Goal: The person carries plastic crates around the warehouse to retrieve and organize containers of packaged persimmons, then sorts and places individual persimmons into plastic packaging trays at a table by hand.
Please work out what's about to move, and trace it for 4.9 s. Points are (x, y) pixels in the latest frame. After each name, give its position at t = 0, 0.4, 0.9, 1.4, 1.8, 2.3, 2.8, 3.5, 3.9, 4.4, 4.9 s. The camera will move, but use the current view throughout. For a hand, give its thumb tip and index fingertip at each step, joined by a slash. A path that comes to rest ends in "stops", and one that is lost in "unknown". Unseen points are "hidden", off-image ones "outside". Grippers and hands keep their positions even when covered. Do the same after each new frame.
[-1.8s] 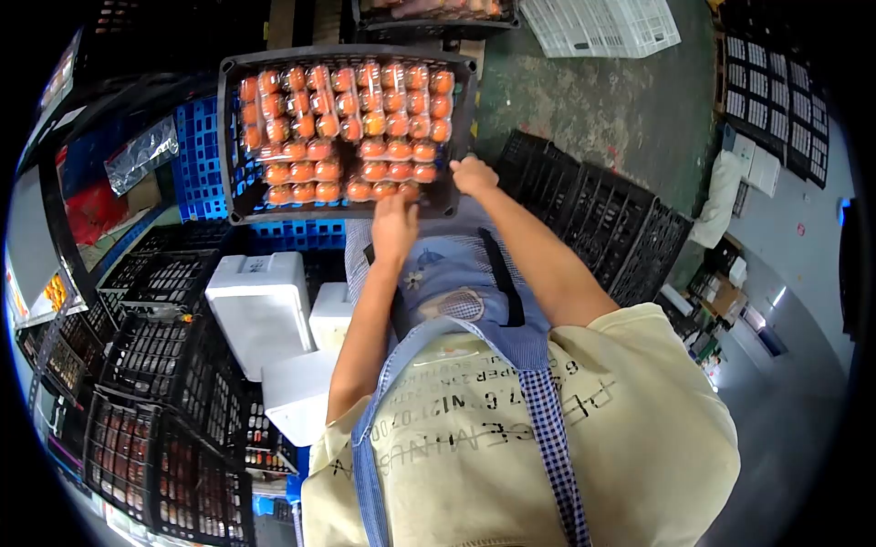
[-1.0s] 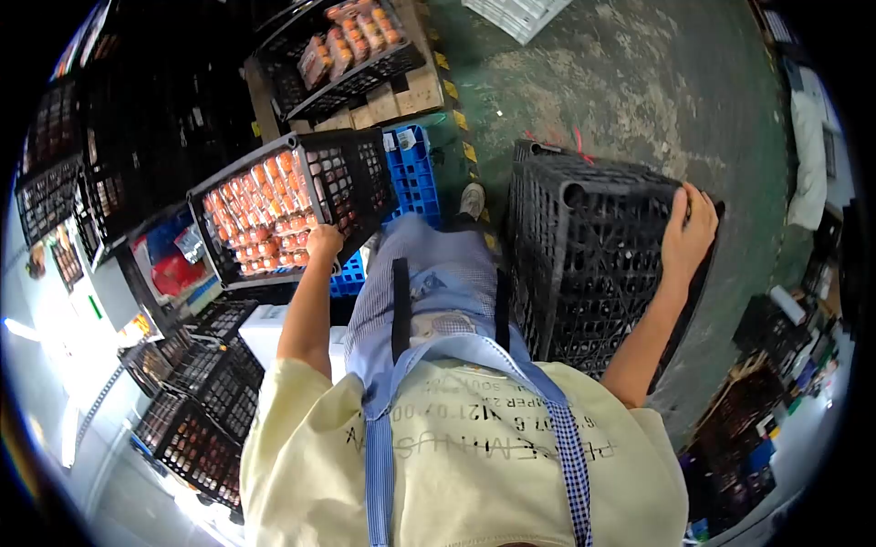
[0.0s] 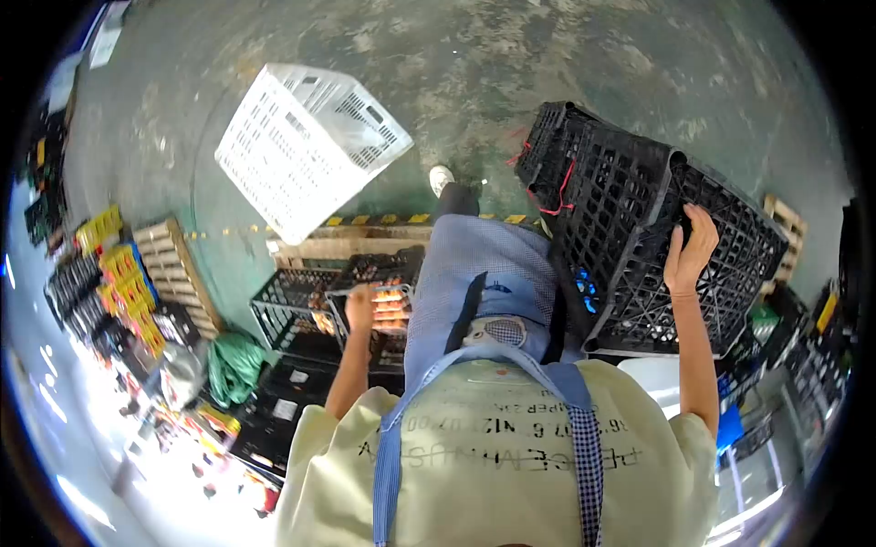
left hand: (368, 287)/(370, 287) (387, 78)/(390, 72) outside unknown
right hand: (682, 221)/(688, 204) (679, 226)/(685, 206) (723, 265)/(735, 271) (722, 275)/(730, 288) (792, 293)/(795, 295) (779, 230)/(775, 231) (787, 347)/(786, 347) (749, 379)/(746, 379) (725, 396)/(722, 394) (688, 454)/(686, 452) (642, 498)/(639, 498)

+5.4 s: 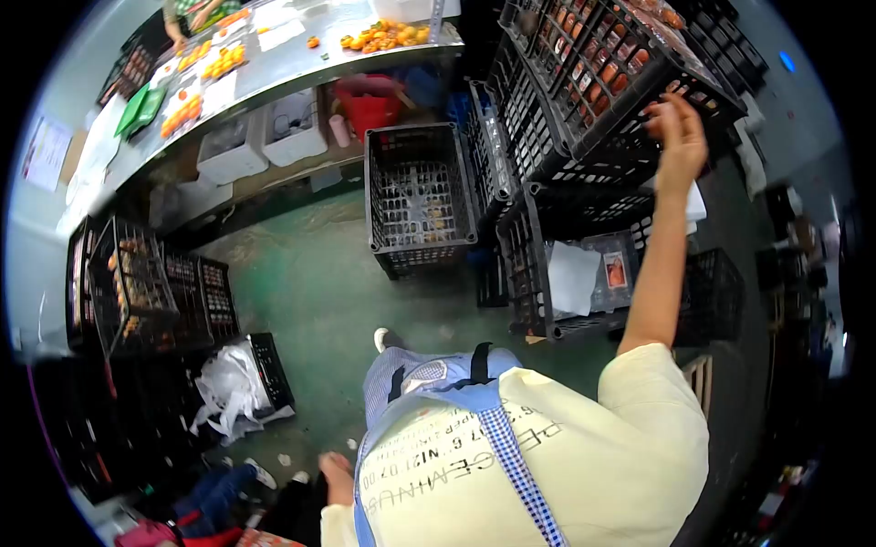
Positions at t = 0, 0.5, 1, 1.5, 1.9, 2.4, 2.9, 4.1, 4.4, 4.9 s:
black plastic crate of packaged persimmons: (627, 75) (627, 75) (599, 65) (615, 72) (590, 47) (528, 56) (456, 78) (435, 152) (447, 156) (448, 157)
left hand: (314, 422)/(320, 424) outside outside outside outside outside outside (406, 62)/(413, 61) (427, 64)/(435, 65) (416, 72)/(424, 72)
right hand: (667, 105)/(665, 96) (721, 89)/(712, 98) (720, 93)/(713, 102) (731, 128)/(725, 126) (727, 69)/(706, 64) (685, 53)/(671, 63) (589, 24)/(593, 48) (493, 216)/(495, 221) (482, 220)/(487, 223) (479, 218)/(483, 222)

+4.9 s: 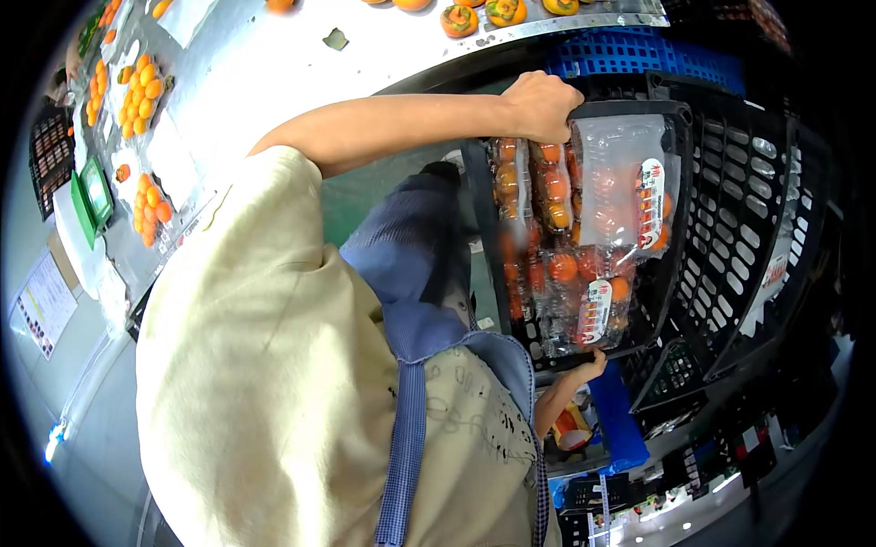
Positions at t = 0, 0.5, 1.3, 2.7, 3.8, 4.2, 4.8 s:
black plastic crate of packaged persimmons: (578, 230) (574, 231) (566, 277) (559, 254) (562, 235) stops
left hand: (554, 124)/(565, 112) (557, 123)/(553, 100) (519, 261)/(484, 204) (503, 275)/(476, 212) (432, 197)/(445, 177) (504, 240)/(521, 224) (441, 224)/(454, 207)
right hand: (596, 350)/(599, 342) (599, 340)/(599, 337) (577, 343)/(586, 334) (572, 357)/(585, 356) (679, 244)/(698, 234) (590, 249)/(634, 230) (587, 252)/(617, 240)

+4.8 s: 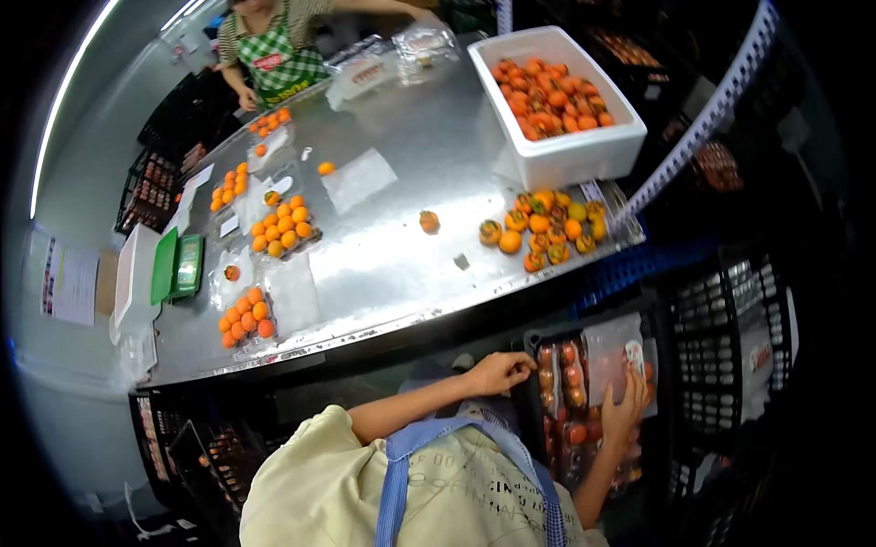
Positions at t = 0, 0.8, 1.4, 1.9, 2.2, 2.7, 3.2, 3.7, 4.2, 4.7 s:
left hand: (523, 376)/(530, 368) (434, 334)/(439, 323) (340, 296)/(348, 291) (333, 286)/(331, 289) (334, 293)/(331, 297) (332, 292)/(329, 294) (333, 290)/(330, 293) (334, 291)/(331, 294) (235, 241)/(235, 252) (83, 376)/(96, 380)
right hand: (612, 390)/(629, 374) (459, 329)/(458, 321) (396, 289)/(396, 285) (398, 288)/(397, 286) (400, 289)/(398, 286) (400, 290)/(403, 286) (398, 290)/(404, 285) (441, 301)/(446, 294) (414, 293)/(419, 287) (411, 291)/(418, 290)

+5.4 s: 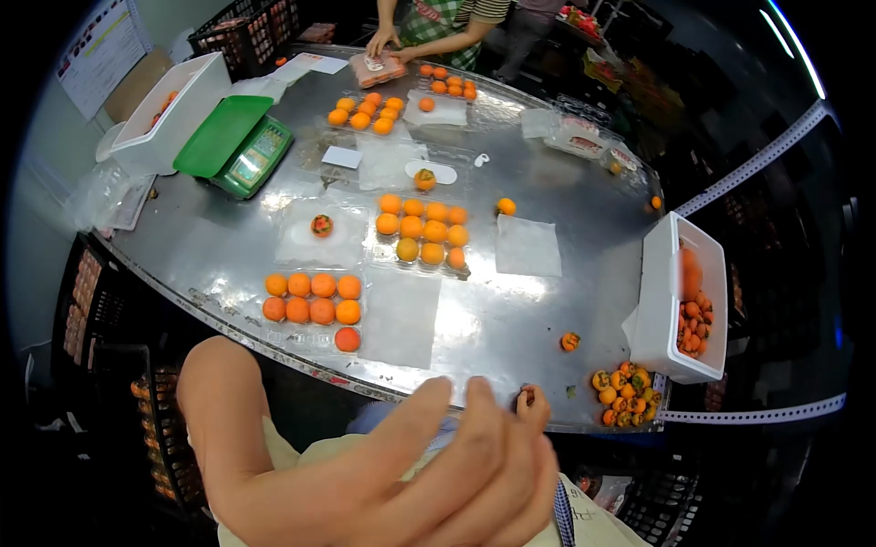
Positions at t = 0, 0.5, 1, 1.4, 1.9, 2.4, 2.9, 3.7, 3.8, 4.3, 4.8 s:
left hand: (499, 461)/(521, 439) (513, 390)/(529, 364) (464, 386)/(477, 354) (419, 452)/(402, 432) (411, 474)/(390, 464) (413, 469)/(394, 456) (369, 465)/(360, 444) (215, 421)/(209, 402) (286, 384)/(279, 363) (511, 387)/(524, 368) (554, 442)/(568, 436)
right hand: (524, 392)/(524, 390) (524, 391)/(525, 389) (523, 392)/(524, 389) (457, 361)/(456, 358) (418, 383)/(416, 380) (454, 381)/(453, 378) (467, 398)/(464, 394) (465, 387)/(462, 385) (470, 387)/(466, 382) (577, 487)/(581, 483) (577, 546)/outside

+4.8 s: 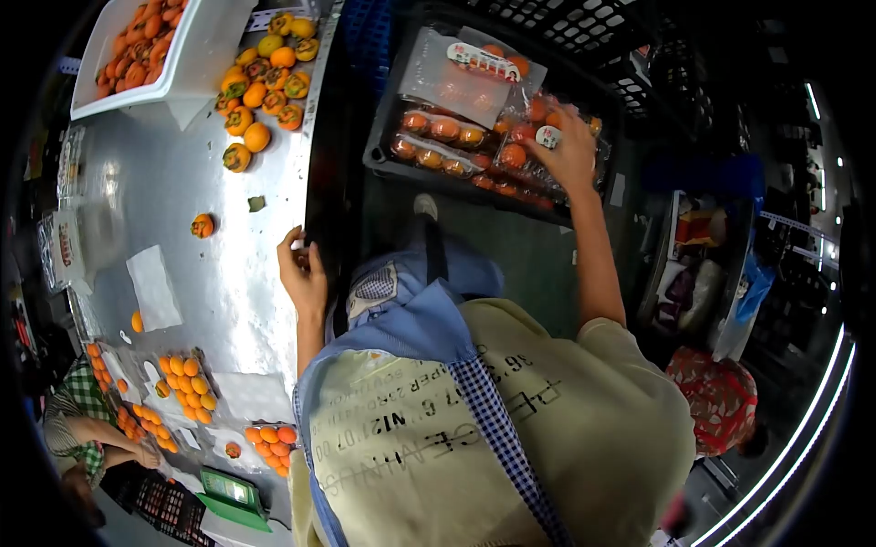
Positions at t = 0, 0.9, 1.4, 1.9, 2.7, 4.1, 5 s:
clear labeled clamshell with white liner sheet: (463, 75) (458, 70) (445, 97) (430, 110) (431, 108) (455, 115) (456, 108)
clear labeled clamshell filled with persimmons: (545, 144) (545, 144) (545, 144) (541, 152) (541, 155) (541, 146) (576, 109)
left hand: (311, 247)/(300, 228) (451, 73)/(448, 87) (455, 86)/(439, 80) (430, 93)/(422, 95) (433, 86)/(428, 90) (459, 83)/(431, 92) (533, 145)/(500, 87)
right hand: (532, 141)/(554, 107) (486, 103)/(483, 71) (563, 83)/(566, 72) (543, 88)/(547, 89) (544, 109)/(546, 111) (517, 96)/(537, 81) (592, 83)/(610, 69)

